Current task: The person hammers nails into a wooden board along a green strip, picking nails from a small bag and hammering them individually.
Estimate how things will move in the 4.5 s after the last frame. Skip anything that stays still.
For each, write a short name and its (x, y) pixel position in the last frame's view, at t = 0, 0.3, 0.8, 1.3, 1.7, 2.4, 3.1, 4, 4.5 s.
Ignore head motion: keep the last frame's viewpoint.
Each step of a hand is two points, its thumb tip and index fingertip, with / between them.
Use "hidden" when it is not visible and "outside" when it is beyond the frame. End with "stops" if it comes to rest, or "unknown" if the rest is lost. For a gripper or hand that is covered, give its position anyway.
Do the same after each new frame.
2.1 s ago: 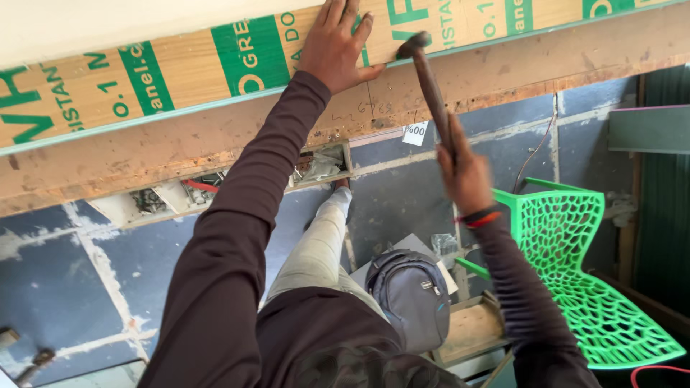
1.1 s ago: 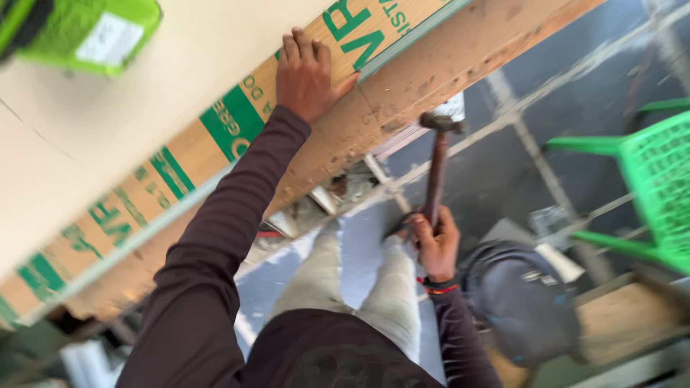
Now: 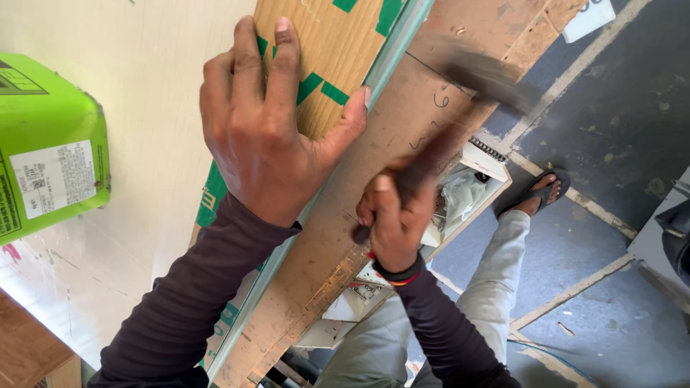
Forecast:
wooden-handled hammer: (442, 145) (449, 146) (484, 196) (566, 318) (607, 377) outside outside outside (419, 378)
small metal nail: hidden hidden hidden hidden hidden hidden outside (214, 333) (230, 263)
left hand: (356, 93)/(281, 23) (338, 95)/(269, 29) (356, 53)/(262, 55) (337, 127)/(250, 105) (289, 191)/(255, 159) unknown
right hand: (381, 180)/(387, 168) (366, 167)/(369, 163) (426, 220)/(433, 217) (507, 337)/(513, 329) (542, 385)/(549, 374) outside outside outside outside

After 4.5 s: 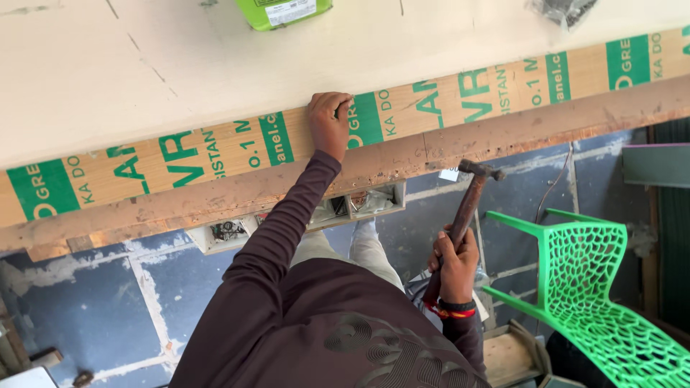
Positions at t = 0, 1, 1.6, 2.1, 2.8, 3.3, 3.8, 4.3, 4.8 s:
wooden-handled hammer: (466, 213) (396, 146) (385, 143) (401, 137) (394, 140) (399, 134) (391, 137) (416, 180) (411, 160)
left hand: (347, 103)/(348, 99) (353, 109)/(347, 87) (353, 111)/(342, 83) (360, 115)/(340, 81) (347, 153)/(342, 101) (352, 151)/(330, 109) stops
right hand: (442, 233)/(446, 229) (401, 186)/(409, 165) (392, 179)/(401, 153) (405, 177)/(416, 151) (402, 179)/(411, 153) (406, 170)/(415, 147) (402, 169)/(409, 146) (434, 195)/(439, 172) (434, 167)/(423, 147)

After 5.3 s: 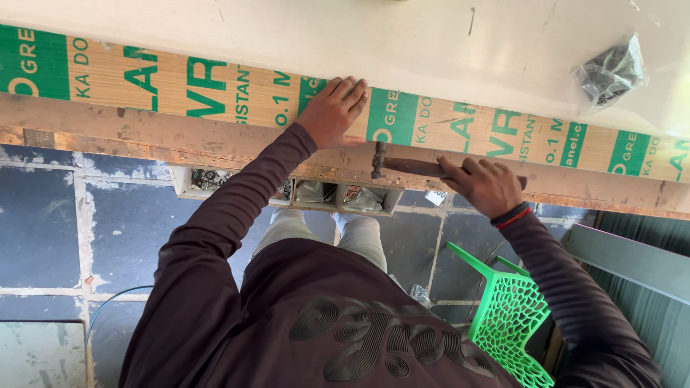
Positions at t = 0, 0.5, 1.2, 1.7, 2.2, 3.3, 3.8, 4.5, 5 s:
wooden-handled hammer: (426, 168) (432, 180) (459, 186) (469, 175) (476, 140) (435, 117) (462, 93) (457, 89) (492, 110)
left hand: (364, 141)/(362, 90) (369, 135)/(363, 80) (367, 129)/(360, 79) (368, 127)/(362, 77) (371, 128)/(367, 76) (371, 128)/(366, 74) (372, 129)/(366, 75) (367, 127)/(363, 75) (366, 126)/(358, 74)
right hand: (445, 182)/(442, 156) (450, 198)/(453, 171) (464, 217)/(461, 200) (464, 217)/(468, 193) (469, 192)/(476, 169) (443, 161)/(454, 132) (459, 154)/(474, 124) (459, 150)/(476, 121) (463, 151)/(472, 140)

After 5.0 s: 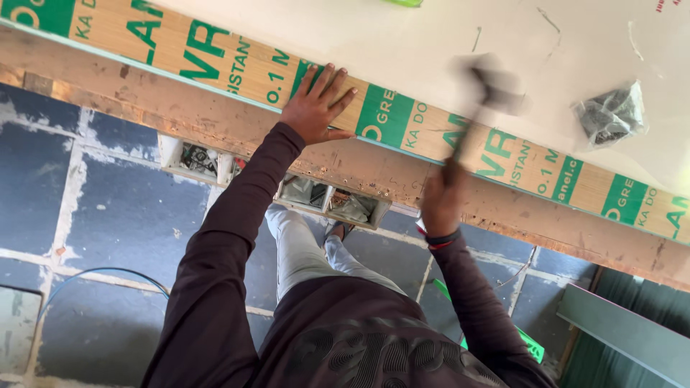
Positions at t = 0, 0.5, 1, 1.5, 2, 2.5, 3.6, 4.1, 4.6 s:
wooden-handled hammer: (466, 135) (418, 137) (452, 253) (463, 319) (472, 262) (398, 217) (561, 330) (388, 238) (422, 229)
clear plastic bag of nails: (609, 114) (609, 114) (609, 114) (616, 106) (437, 78) (354, 15) (342, 15) (346, 37) (346, 37)
left hand: (353, 136)/(354, 87) (351, 131)/(353, 86) (452, 110)/(450, 101) (556, 112)/(555, 113) (379, 73)/(383, 70) (312, 23)/(310, 17) (313, 23)/(317, 12) (312, 59)/(313, 43) (296, 101)/(300, 97)
right hand: (436, 168)/(445, 160) (415, 175)/(425, 175) (439, 282)/(441, 284) (437, 328)/(431, 333) (449, 280)/(443, 290) (378, 250)/(378, 251) (513, 343)/(513, 339) (375, 278)/(376, 275) (397, 265)/(398, 263)

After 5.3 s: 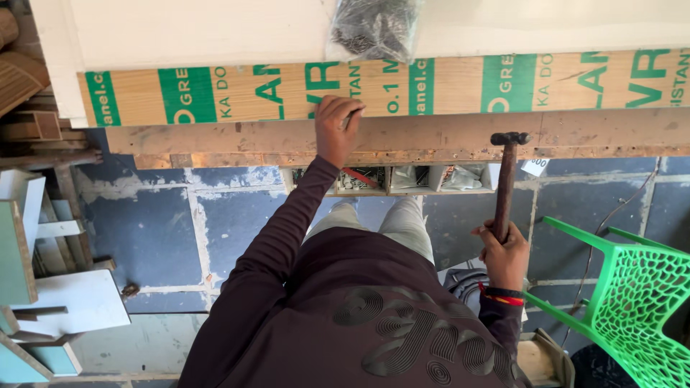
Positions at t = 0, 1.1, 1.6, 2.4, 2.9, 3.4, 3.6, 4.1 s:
wooden-handled hammer: (505, 189) (448, 136) (427, 148) (402, 143) (399, 144) (400, 146) (404, 141) (433, 136)
left hand: (362, 110)/(360, 107) (374, 102)/(375, 97) (372, 112)/(371, 95) (366, 106)/(358, 85) (365, 104)/(354, 80) (365, 104)/(353, 80) (367, 104)/(355, 81) (358, 114)/(349, 79)
right hand: (485, 227)/(486, 226) (436, 188)/(442, 177) (428, 199)/(434, 182) (412, 185)/(423, 159) (408, 187)/(418, 158) (411, 185)/(426, 159) (409, 186)/(422, 157) (429, 184)/(442, 161)

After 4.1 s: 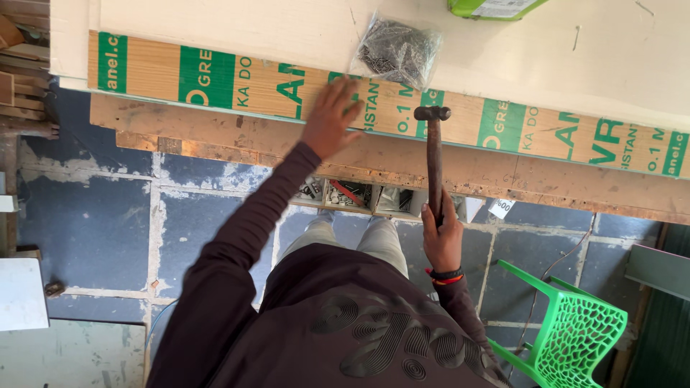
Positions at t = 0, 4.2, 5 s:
wooden-handled hammer: (434, 164) (411, 140) (480, 139)
left hand: (364, 134)/(361, 100) (363, 114)/(345, 78) (359, 115)/(345, 67)
right hand: (426, 207)/(440, 188) (411, 182)/(419, 180) (437, 187)/(438, 190)

